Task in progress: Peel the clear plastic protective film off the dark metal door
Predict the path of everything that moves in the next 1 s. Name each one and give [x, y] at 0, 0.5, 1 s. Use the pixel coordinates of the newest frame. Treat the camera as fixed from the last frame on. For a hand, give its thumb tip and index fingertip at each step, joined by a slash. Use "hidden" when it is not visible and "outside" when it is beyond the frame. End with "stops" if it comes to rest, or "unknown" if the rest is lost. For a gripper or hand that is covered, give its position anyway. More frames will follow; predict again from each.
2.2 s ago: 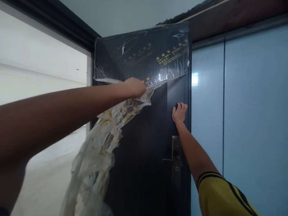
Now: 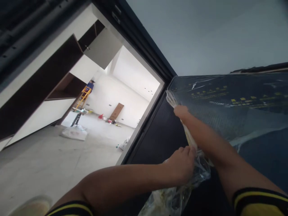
clear plastic film with yellow print: [196, 147] [203, 142] [210, 138]
left hand: [192, 165]/[194, 150] [183, 147]/[176, 140] [190, 158]/[181, 146]

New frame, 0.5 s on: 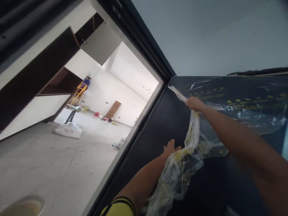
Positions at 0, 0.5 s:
clear plastic film with yellow print: [200, 142] [207, 137]
left hand: [179, 147]/[173, 140] [186, 157]/[177, 145]

